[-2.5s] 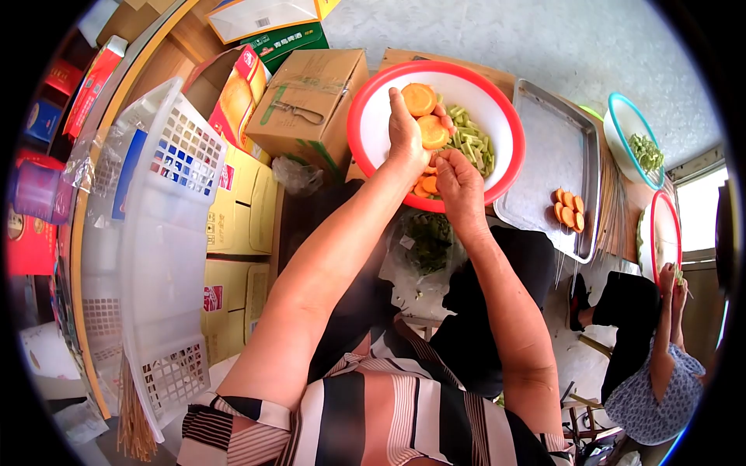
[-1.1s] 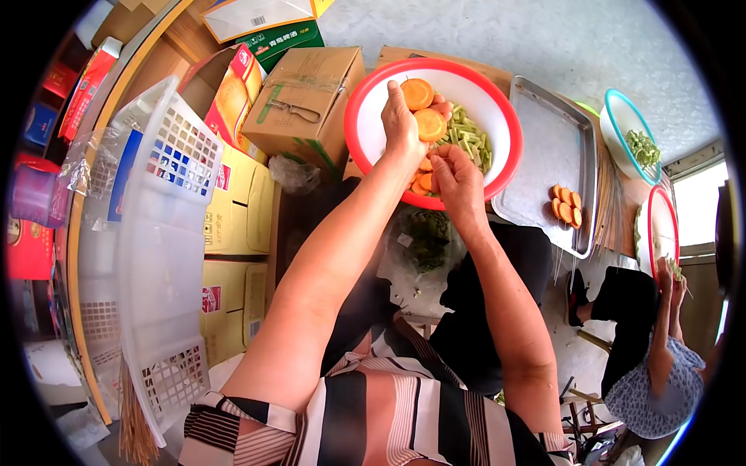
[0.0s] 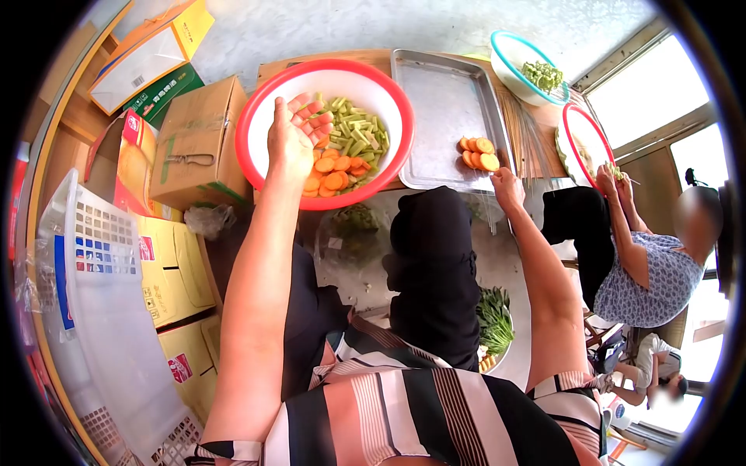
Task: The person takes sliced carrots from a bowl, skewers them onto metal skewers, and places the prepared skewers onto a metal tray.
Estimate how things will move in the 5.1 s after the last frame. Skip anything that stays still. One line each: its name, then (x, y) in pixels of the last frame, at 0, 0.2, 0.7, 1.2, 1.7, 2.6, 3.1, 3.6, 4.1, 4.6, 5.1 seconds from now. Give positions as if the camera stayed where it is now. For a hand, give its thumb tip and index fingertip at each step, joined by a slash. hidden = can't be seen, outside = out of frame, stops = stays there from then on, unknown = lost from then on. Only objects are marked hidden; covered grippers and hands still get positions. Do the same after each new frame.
thin metal skewer: hidden hidden hidden hidden hidden hidden (527, 177) (534, 170) (379, 213) (324, 163) (390, 132)
left hand: (279, 99)/(309, 98) (277, 100)/(307, 99) (260, 109)/(289, 105) (260, 111)/(287, 107) (279, 107)/(299, 105) (317, 103)/(331, 103) (331, 102)/(343, 105) (315, 103)/(332, 106) (280, 99)/(300, 99) (299, 102)/(321, 101) (308, 121)/(313, 122)
right hand: (493, 178)/(497, 176) (496, 158)/(498, 146) (300, 441)/outside outside (461, 290)/(432, 271) (528, 192)/(526, 193) (521, 183)/(522, 187) (541, 169)/(541, 175) (383, 213)/(384, 227) (320, 159)/(320, 169) (383, 105)/(372, 109)

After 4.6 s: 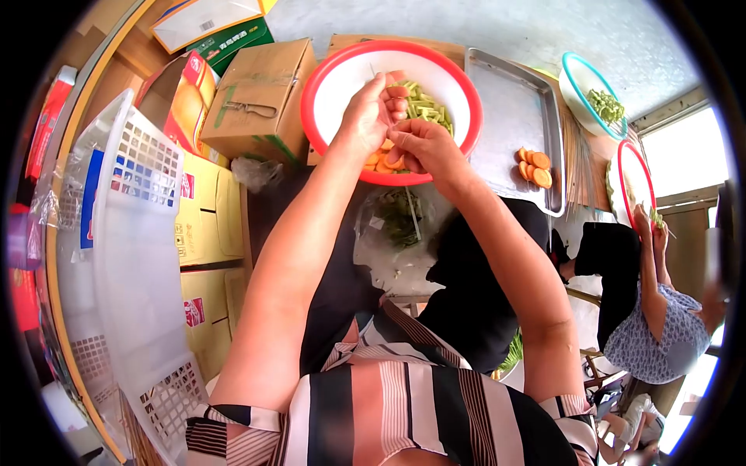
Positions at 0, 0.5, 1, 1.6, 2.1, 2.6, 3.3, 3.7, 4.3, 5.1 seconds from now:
thin metal skewer: (395, 137) (465, 123) (477, 116) (468, 118) (470, 125) (437, 124) (428, 130) (426, 138) stops
large round carrot slice: hidden hidden hidden (380, 111) (378, 105) (383, 76) (356, 81) (369, 84) (372, 78) (377, 73)
left hand: (381, 73)/(402, 78) (383, 95)/(386, 97) (379, 99)/(376, 94) (375, 123)/(373, 101) (374, 123)/(378, 118) (381, 67)/(390, 68) (335, 57)/(357, 68) (349, 69)/(371, 71) (369, 64)/(371, 62) (376, 71)/(373, 60)
right hand: (394, 132)/(391, 142) (464, 96)/(451, 97) (479, 93)/(470, 92) (470, 92)/(458, 95) (472, 99)/(460, 103) (442, 116)/(424, 112) (433, 125)/(415, 120) (430, 131)/(412, 127) stops

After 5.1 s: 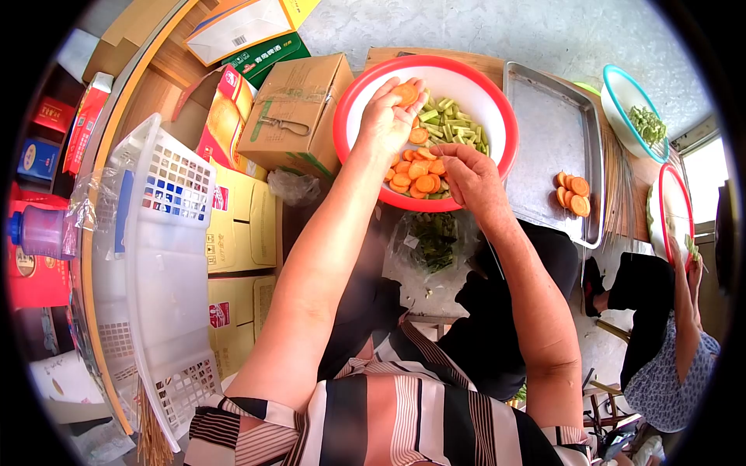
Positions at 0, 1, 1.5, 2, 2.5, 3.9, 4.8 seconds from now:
thin metal skewer: (446, 168) (448, 163) (444, 166) (444, 166) (443, 166) (438, 158) (430, 162)
left hand: (403, 92)/(400, 80) (407, 90)/(414, 79) (400, 89)/(411, 81) (400, 89)/(412, 81) (403, 91)/(413, 82) (385, 83)/(415, 78) (382, 90)/(412, 89)
right hand: (449, 160)/(432, 157) (449, 155)/(434, 152) (446, 158)/(430, 154) (445, 157)/(429, 154) (446, 158)/(431, 154) (440, 149)/(426, 143) (430, 158)/(419, 151)

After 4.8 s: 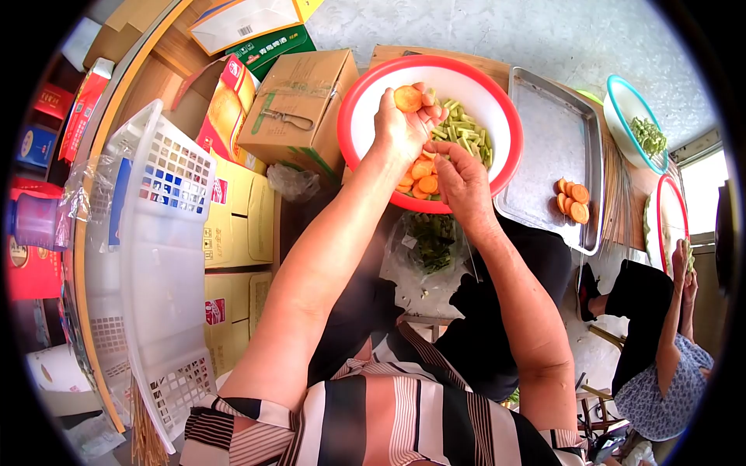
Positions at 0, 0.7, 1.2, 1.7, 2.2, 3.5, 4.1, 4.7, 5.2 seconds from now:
thin metal skewer: (438, 163) (437, 161) (434, 159) (438, 140) (444, 142) hidden (522, 153) (515, 158) (513, 153)
large round carrot slice: (408, 99) (410, 100) (409, 100) (427, 106) (433, 111) hidden (518, 110) (514, 115) (510, 111)
left hand: (392, 88)/(423, 88) (398, 90)/(425, 90) (394, 91)/(421, 90) (405, 94)/(443, 98) (411, 96)/(448, 102) (420, 163)/(418, 162) (421, 138)/(418, 133) (418, 142)/(424, 130) (430, 131)/(422, 125)
right hand: (439, 159)/(428, 152) (438, 155)/(427, 152) (434, 155)/(425, 150) (437, 138)/(429, 138) (443, 135)/(437, 138) unknown

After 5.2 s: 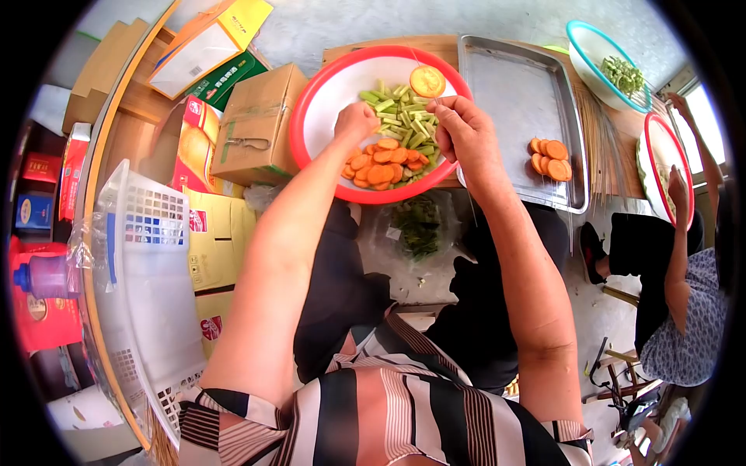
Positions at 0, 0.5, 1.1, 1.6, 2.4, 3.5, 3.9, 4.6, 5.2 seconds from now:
thin metal skewer: (442, 123) (409, 158) (396, 166) (396, 168) (392, 169) (383, 154) (376, 155) (405, 137) (430, 136)
large round carrot slice: (427, 82) (384, 121) (373, 134) (373, 136) (370, 135) (366, 120) (353, 119) (387, 102) (414, 97)
medium round carrot slice: (358, 110) (338, 96) (336, 93) (334, 93) (338, 94) (351, 97) (333, 97) (370, 79) (398, 69)
left hand: (380, 121)/(371, 118) (320, 76)/(345, 87) (308, 84)/(345, 84) (307, 83)/(346, 84) (308, 83)/(350, 87) (324, 85)/(364, 88) (307, 86)/(351, 87) (313, 75)/(359, 73) (355, 156)/(354, 152)
right hand: (440, 110)/(431, 114) (404, 143)/(398, 150) (394, 157)/(390, 161) (394, 158)/(389, 161) (389, 159)/(385, 163) (378, 140)/(372, 147) (373, 148)/(368, 157) (400, 123)/(392, 132) (429, 120)/(421, 128)

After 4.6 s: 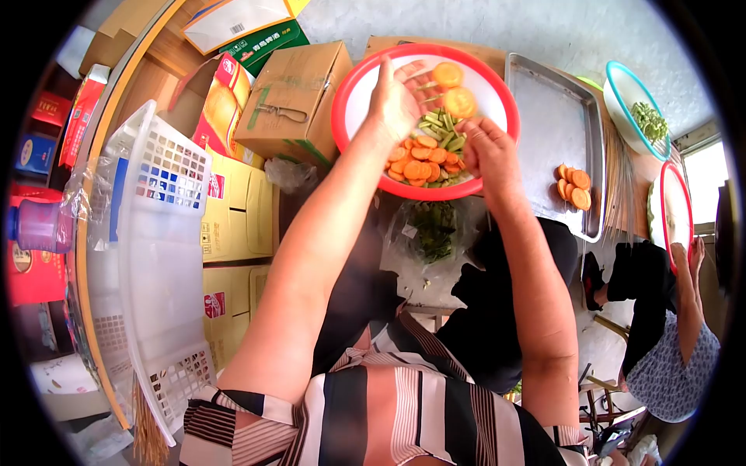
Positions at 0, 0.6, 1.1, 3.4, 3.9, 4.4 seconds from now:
thin metal skewer: (470, 140) (496, 145) (498, 147) (468, 160) stops
large round carrot slice: (459, 103) (489, 105) (492, 106) (454, 126) stops
medium round carrot slice: (448, 76) (480, 75) (482, 76) (438, 100) stops
small round carrot slice: hidden hidden hidden (412, 66) (427, 75) (423, 75)
left hand: (383, 56)/(428, 67) (394, 148)/(393, 143) (419, 147)/(414, 139) (401, 61)/(415, 63) (414, 66)/(429, 69) (420, 73)/(430, 72)
right hand: (468, 126)/(458, 133) (498, 130)/(488, 136) (500, 132)/(489, 137) (470, 149)/(460, 159) stops

